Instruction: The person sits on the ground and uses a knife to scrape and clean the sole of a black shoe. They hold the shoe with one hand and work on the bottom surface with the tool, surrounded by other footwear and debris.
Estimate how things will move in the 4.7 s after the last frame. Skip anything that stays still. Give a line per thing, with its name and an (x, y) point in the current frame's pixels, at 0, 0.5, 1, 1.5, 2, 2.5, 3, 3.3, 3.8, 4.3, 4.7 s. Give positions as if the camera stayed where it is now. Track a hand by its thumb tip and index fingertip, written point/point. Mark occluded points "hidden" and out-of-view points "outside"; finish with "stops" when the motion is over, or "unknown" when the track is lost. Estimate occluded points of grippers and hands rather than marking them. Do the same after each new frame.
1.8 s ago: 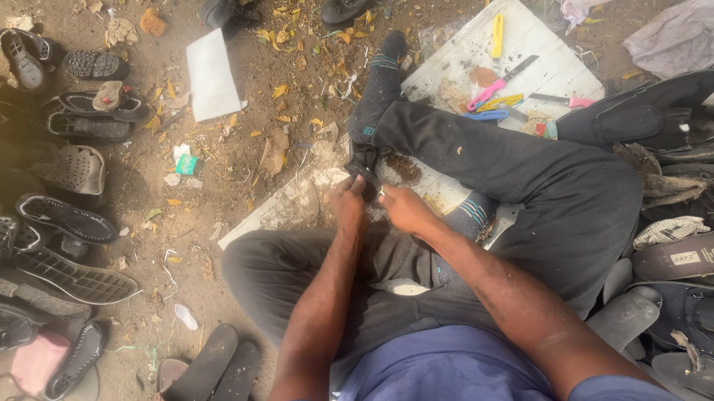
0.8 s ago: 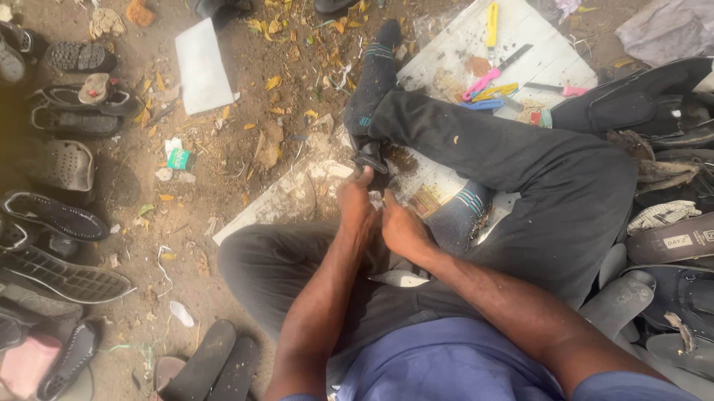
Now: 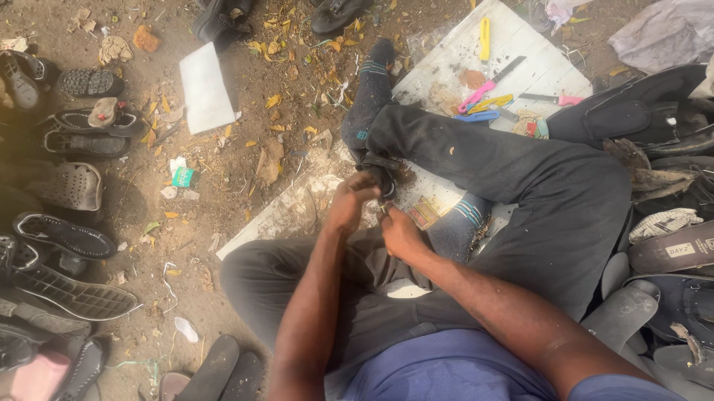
knife with pale handle: (383, 208) (398, 207) (388, 190) (390, 201) (384, 205) (385, 212) (392, 224) (390, 216) (367, 185) (369, 183) (377, 196)
black shoe: (377, 180) (342, 203) (355, 184) (362, 177) (363, 181) (355, 182) (352, 185) (351, 183) (333, 165) stops
left hand: (379, 189)/(377, 183) (390, 186)/(382, 184) (371, 169)/(364, 168) (359, 169)/(358, 169) (358, 168)/(361, 172) (347, 167)/(353, 171) (358, 173)/(346, 168) (369, 206)/(362, 201) (352, 181)/(351, 180) stops
right hand: (383, 218)/(379, 207) (397, 216)/(397, 201) (390, 197)/(390, 187) (392, 210)/(392, 191) (385, 212)/(385, 195) (383, 218)/(384, 199) (395, 231)/(391, 219) (394, 222)/(390, 205) (372, 195)/(368, 180) (373, 191)/(370, 175) (384, 206)/(376, 195)

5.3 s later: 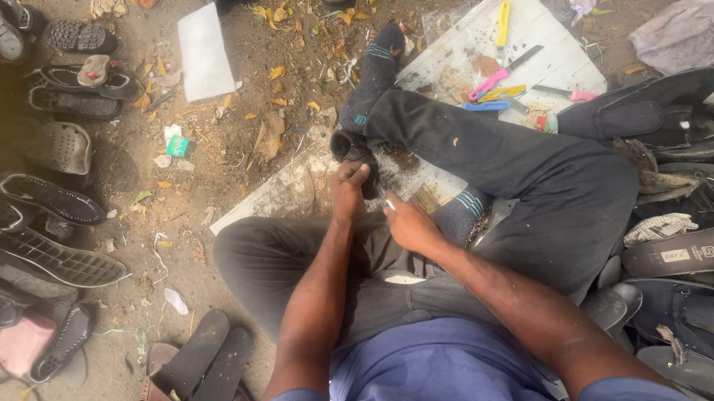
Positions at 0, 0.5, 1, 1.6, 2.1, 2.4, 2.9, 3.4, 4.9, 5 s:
knife with pale handle: (388, 202) (382, 224) (379, 190) (375, 204) (387, 224) (377, 199) (405, 205) (366, 191) (369, 170) (360, 168)
black shoe: (357, 159) (362, 165) (353, 171) (351, 176) (351, 181) (349, 188) (306, 214) (338, 155) (73, 131) hidden
left hand: (366, 167)/(371, 171) (353, 165)/(356, 163) (349, 181)/(340, 180) (346, 189)/(338, 190) (350, 209)/(342, 201) (345, 210)/(341, 208) (319, 213)/(302, 211) (341, 159)/(332, 154) (142, 153)/(125, 151) (147, 107)/(127, 113)
right hand: (388, 211)/(391, 195) (383, 239)/(383, 219) (386, 214)/(390, 188) (386, 212)/(379, 195) (408, 240)/(397, 223) (386, 208)/(376, 189) (421, 223)/(410, 204) (368, 200)/(366, 185) (379, 187)/(375, 168) (367, 183)/(364, 162)

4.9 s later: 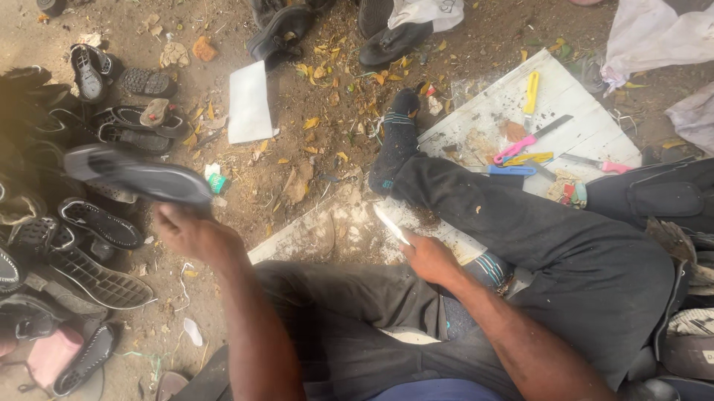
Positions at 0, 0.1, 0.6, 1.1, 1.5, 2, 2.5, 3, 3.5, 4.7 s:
knife with pale handle: (394, 227) (385, 224) (385, 206) (382, 209) (397, 222) (401, 226) (383, 211) (390, 226) (387, 229) (397, 250)
black leather shoe: (280, 35) (280, 35) (287, 4) (352, 133) (350, 184) (351, 213) (366, 211) (374, 204) (369, 203) (393, 212)
white rectangular sheet: (250, 104) (250, 104) (250, 104) (254, 143) (256, 157) stops
left hand: (191, 199)/(176, 194) (201, 158)/(184, 160) (341, 31)/(315, 15) (340, 147)/(335, 132) (361, 205)/(347, 199) (369, 221)/(367, 214) (377, 219)/(371, 214) (377, 214)/(368, 213) (371, 210)/(368, 207) (395, 224)/(391, 227)
right hand: (402, 246)/(400, 226) (391, 240)/(390, 218) (393, 223)/(397, 200) (395, 231)/(392, 208) (402, 239)/(405, 218) (404, 250)/(407, 228) (385, 232)/(388, 209) (396, 249)/(397, 226) (393, 244)/(387, 232) (393, 256)/(390, 248)

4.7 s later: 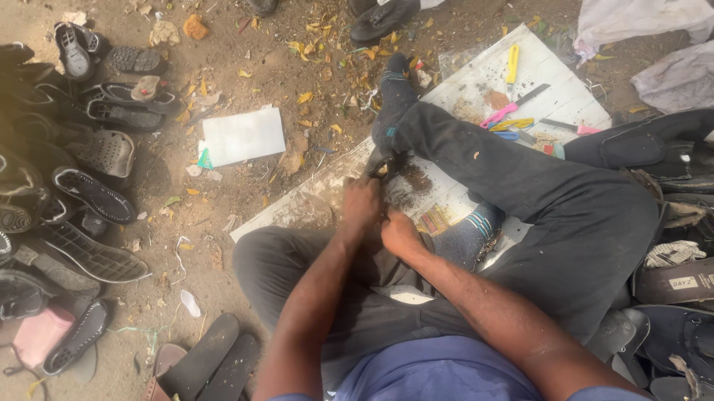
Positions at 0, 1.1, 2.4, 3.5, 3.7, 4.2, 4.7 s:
knife with pale handle: (385, 212) (394, 232) (397, 174) (403, 172) (398, 181) (384, 186) (374, 176)
black leather shoe: (379, 170) (393, 180) (349, 141) (337, 163) (339, 161) stops
left hand: (382, 185)/(378, 189) (380, 174)/(389, 175) (377, 160)/(377, 160) (379, 153)/(378, 158) (374, 154)/(373, 158) (362, 155)/(364, 157) (357, 151)/(359, 150)
right hand: (382, 217)/(378, 211) (389, 241)/(390, 235) (406, 187)/(401, 174) (410, 181)/(405, 170) (405, 196)/(404, 185) (388, 209)/(392, 193) (373, 186)/(374, 174)

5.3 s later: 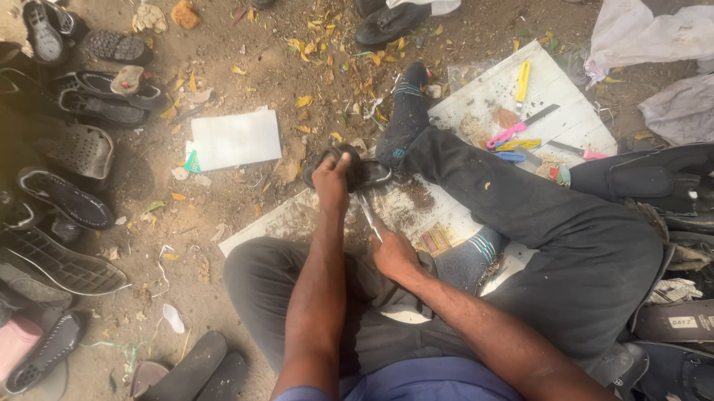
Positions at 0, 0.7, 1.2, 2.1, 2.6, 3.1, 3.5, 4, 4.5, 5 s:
knife with pale handle: (370, 219) (394, 197) (389, 192) (373, 230) (370, 236) (373, 248) (400, 223) (355, 171) (348, 176) (333, 191)
black leather shoe: (349, 170) (355, 174) (351, 172) (358, 168) (366, 170) (352, 175) (342, 175) (339, 181) (341, 180) (332, 192)
left hand: (348, 156)/(353, 156) (377, 184)/(369, 187) (369, 181)/(368, 180) (359, 176)/(360, 172) (370, 171)/(372, 169) (350, 184)/(322, 153) (345, 187)/(354, 163) (346, 183)/(342, 192) (346, 180)/(341, 195) (319, 187)/(313, 198)
right hand: (373, 238)/(376, 216) (398, 214)/(401, 197) (389, 203)/(388, 188) (381, 245)/(376, 231) (374, 249)/(372, 246) (379, 267)/(376, 252) (404, 241)/(398, 220) (369, 196)/(369, 175) (363, 200)/(359, 189) (348, 211)/(342, 194)

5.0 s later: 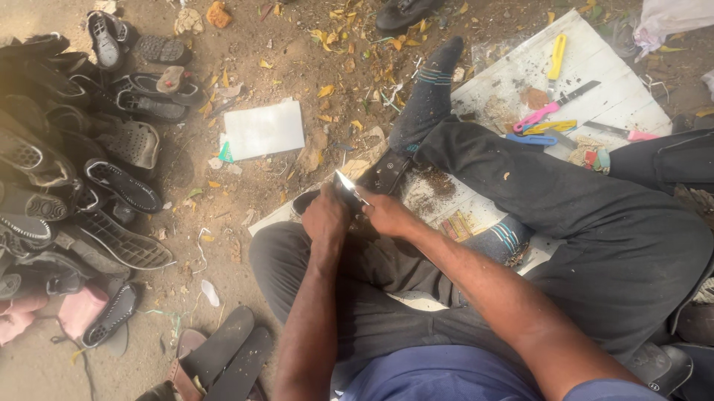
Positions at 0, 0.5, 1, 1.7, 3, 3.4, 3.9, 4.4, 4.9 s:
knife with pale handle: (353, 188) (352, 197) (367, 238) (392, 209) hidden (400, 194) (384, 183) (392, 182) (384, 173)
black leather shoe: (351, 189) (336, 202) (310, 209) (352, 180) (385, 195) (388, 180) hidden hidden hidden
dusty black shoe: (407, 12) (407, 12) (407, 12) (407, 12) (407, 12) (407, 12) (407, 12) outside (334, 126)
left hand: (338, 184)/(333, 195) (332, 196)/(328, 200) (276, 208)/(288, 214) (358, 179)/(348, 177) (433, 175)/(410, 160) (367, 179)/(375, 194) (168, 136)/(168, 120) (435, 5)/outside (352, 111)/(302, 108)
right hand: (367, 209)/(362, 190) (368, 215)/(355, 194) (378, 252)/(364, 226) (396, 222)/(390, 197) (408, 237)/(400, 213) (408, 218)/(407, 189) (394, 210)/(393, 180) stops

